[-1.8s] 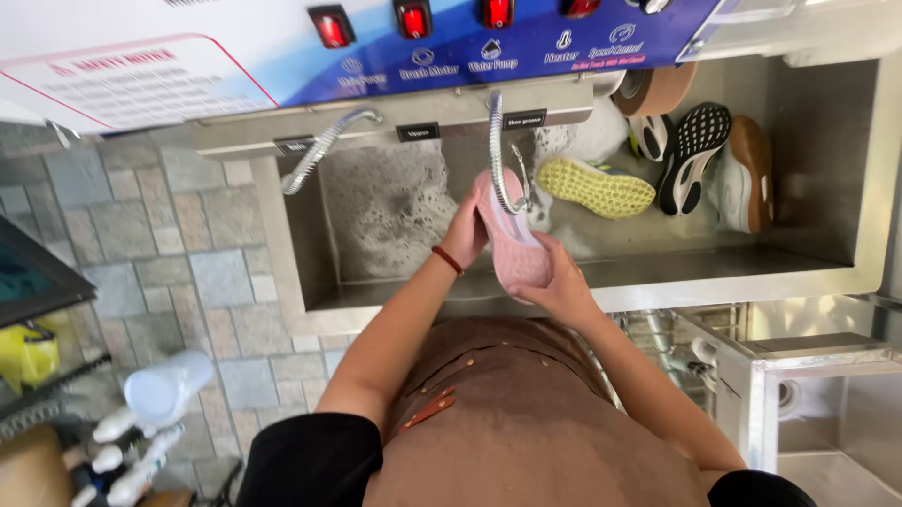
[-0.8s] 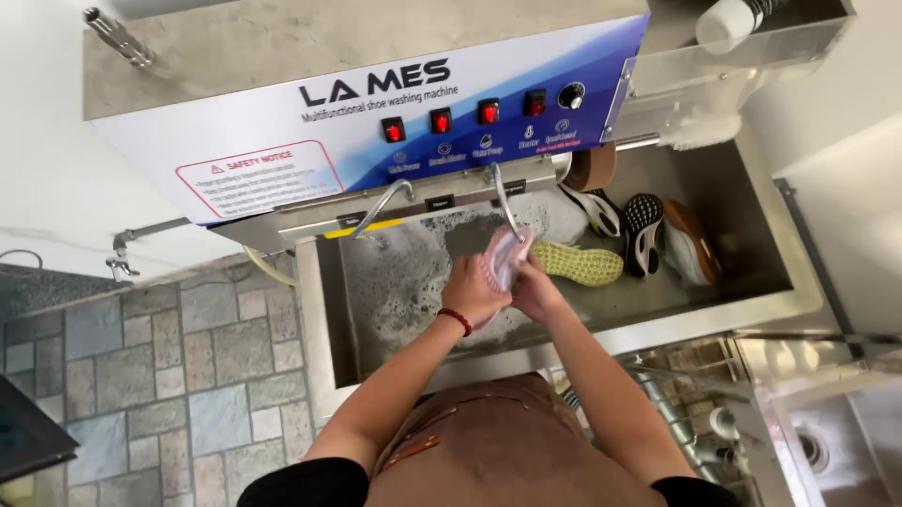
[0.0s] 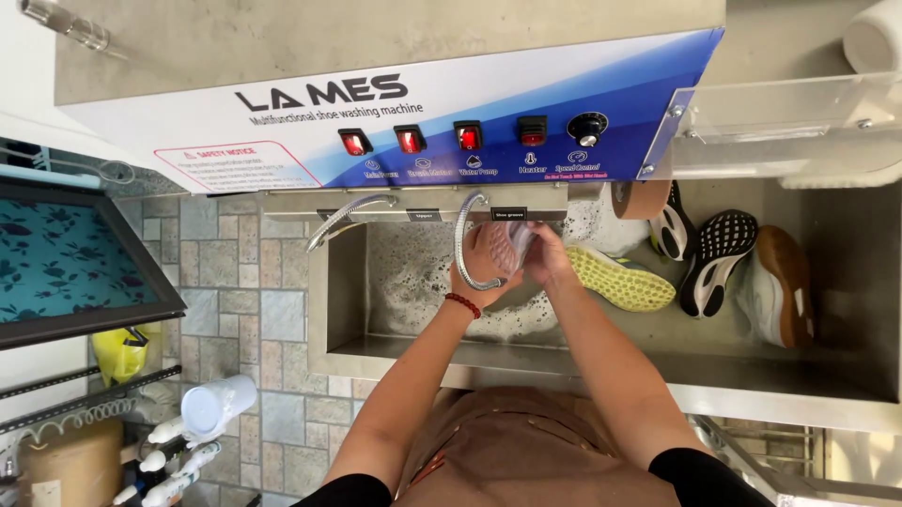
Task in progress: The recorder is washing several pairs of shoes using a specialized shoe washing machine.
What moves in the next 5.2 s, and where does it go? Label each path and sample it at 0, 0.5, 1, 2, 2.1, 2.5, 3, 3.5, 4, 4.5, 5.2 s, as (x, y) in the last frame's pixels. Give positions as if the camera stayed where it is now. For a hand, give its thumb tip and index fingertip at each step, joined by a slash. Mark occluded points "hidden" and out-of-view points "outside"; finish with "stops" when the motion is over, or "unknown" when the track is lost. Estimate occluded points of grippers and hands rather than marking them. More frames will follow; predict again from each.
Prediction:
pale lilac sneaker with pink sole: (510, 242) (520, 241) (528, 241) (535, 245) (535, 246) (542, 246) (538, 250) (536, 253) (532, 259) (530, 262) (528, 268)
left hand: (520, 276)/(491, 222) (550, 270)/(493, 219) (556, 253)/(510, 218) (561, 256)/(520, 225) (563, 256)/(521, 227) (567, 262)/(522, 227) (563, 261)/(522, 227) (561, 274)/(516, 231) (556, 287)/(508, 245) (551, 294)/(504, 251) (549, 303)/(499, 261)
right hand: (530, 223)/(519, 211) (550, 216)/(530, 211) (556, 216)/(537, 212) (563, 215)/(545, 209) (564, 218)/(547, 212) (582, 212)/(557, 206) (566, 222)/(550, 217) (567, 231)/(547, 227) (569, 234)/(541, 233) (564, 237)/(538, 235) (560, 244)/(534, 243)

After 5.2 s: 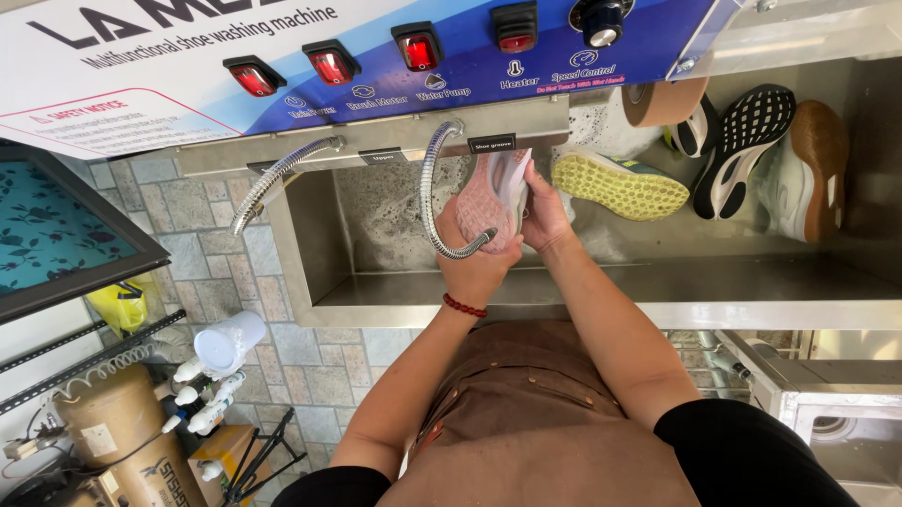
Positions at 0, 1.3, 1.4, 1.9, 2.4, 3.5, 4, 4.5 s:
pale lilac sneaker with pink sole: (495, 197) (491, 204) (491, 204) (497, 191) (505, 190) (487, 173) (490, 185) (489, 173)
left hand: (520, 242)/(455, 198) (514, 256)/(452, 216) (510, 257)/(451, 217) (475, 228)/(453, 174) (484, 165)/(498, 163) (510, 180)/(490, 166) (519, 204)/(467, 160) (517, 176)/(482, 153)
right hand: (532, 161)/(503, 160) (526, 171)/(503, 159) (525, 176)/(503, 166) (554, 158)/(521, 160) (538, 188)/(502, 171) (509, 161)/(485, 157) (512, 184)/(487, 178) (515, 168)/(486, 164)

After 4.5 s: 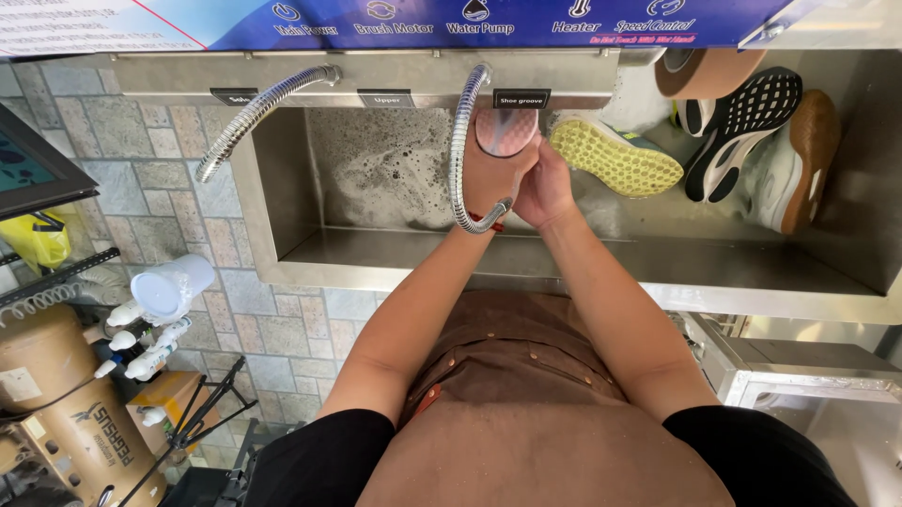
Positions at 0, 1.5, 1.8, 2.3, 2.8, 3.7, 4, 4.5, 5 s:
left hand: (541, 140)/(502, 109) (536, 163)/(505, 142) (537, 164)/(507, 150) (537, 173)/(505, 153) (531, 177)/(496, 154) (511, 202)/(484, 179) (502, 188)/(482, 166) (518, 154)/(498, 127) (513, 149)/(493, 101)
right hand: (534, 130)/(500, 122) (530, 92)/(498, 99) (538, 94)/(498, 102) (541, 88)/(499, 97) (538, 87)/(491, 102) (559, 82)/(507, 84) (572, 74)/(517, 68) (584, 70)/(540, 61) (562, 69)/(528, 63)

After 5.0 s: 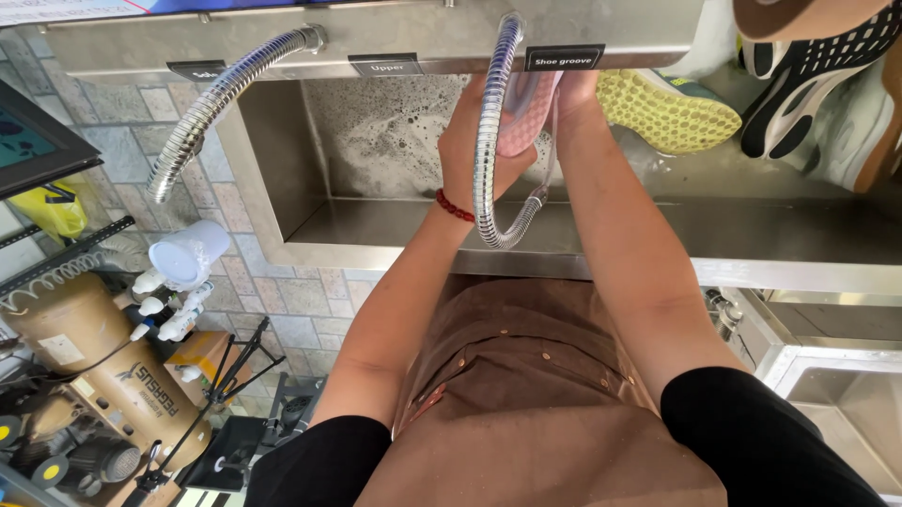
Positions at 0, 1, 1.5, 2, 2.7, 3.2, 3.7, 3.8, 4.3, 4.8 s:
pale lilac sneaker with pink sole: (524, 107) (539, 120) (529, 116) (519, 125) (524, 122) (518, 119) (504, 149) (499, 149) (512, 118) (496, 121)
left hand: (528, 140)/(503, 85) (534, 179)/(501, 171) (525, 193)/(489, 162) (522, 195)/(500, 151) (521, 155)/(510, 115) (517, 173)/(499, 139) (479, 218)/(472, 197) (477, 216)/(472, 195) (491, 193)/(476, 156) (466, 183)/(454, 170)
right hand: (591, 23)/(548, 17) (604, 34)/(541, 37) (586, 46)/(531, 43) (579, 47)/(532, 34) (587, 31)/(507, 56) (572, 38)/(518, 48) (573, 73)/(507, 68) (570, 64)/(512, 60) (571, 48)/(524, 40) (561, 43)/(496, 55)

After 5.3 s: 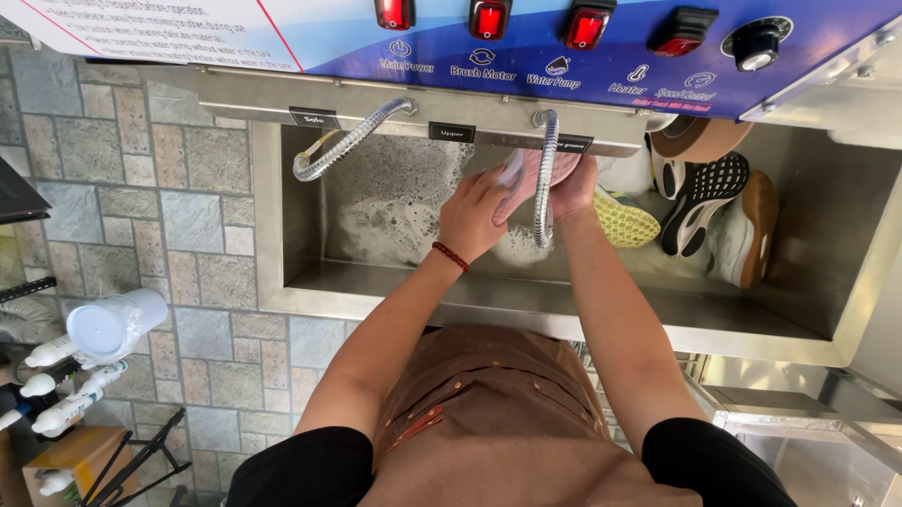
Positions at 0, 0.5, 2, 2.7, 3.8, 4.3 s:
pale lilac sneaker with pink sole: (533, 177) (533, 188) (540, 184) (542, 179) (531, 243) (561, 296)
left hand: (499, 209)/(505, 193) (498, 228)/(501, 215) (517, 228)/(523, 210) (539, 206)/(529, 193) (470, 216)/(487, 208) (523, 239)/(514, 204)
right hand: (584, 133)/(552, 121) (579, 150)/(550, 142) (580, 137)/(551, 126) (593, 125)/(553, 117) (604, 244)/(595, 232) (590, 342)/(590, 309)

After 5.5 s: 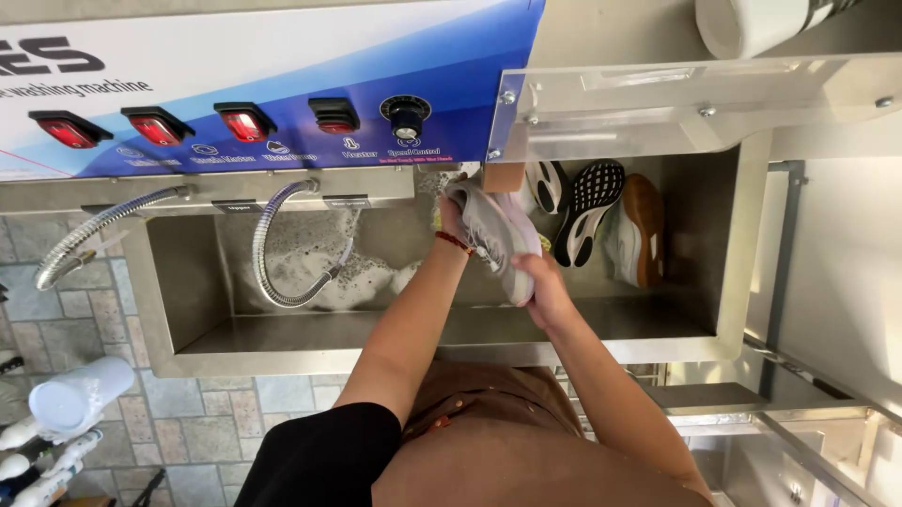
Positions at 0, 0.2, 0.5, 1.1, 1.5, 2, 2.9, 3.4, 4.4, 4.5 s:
pale lilac sneaker with pink sole: (499, 237) (496, 241) (493, 252) (486, 228) (473, 219) (470, 214) (496, 238) (507, 248) (496, 273) (498, 263)
left hand: (462, 175)/(481, 173) (452, 180)/(469, 178) (454, 188)/(474, 187) (441, 178)/(459, 171) (432, 175)/(451, 169) (425, 169)/(450, 160) (457, 182)/(472, 183) (465, 176)/(480, 177) (479, 212)/(508, 220) (475, 201)/(504, 206)
right hand: (521, 258)/(507, 242) (519, 261)/(505, 244) (512, 282)/(503, 256) (504, 243)/(490, 245) (484, 226)/(475, 232) (482, 219)/(474, 225) (514, 261)/(500, 264) (518, 290)/(511, 267) (491, 278)/(510, 276) (492, 261)/(500, 257)

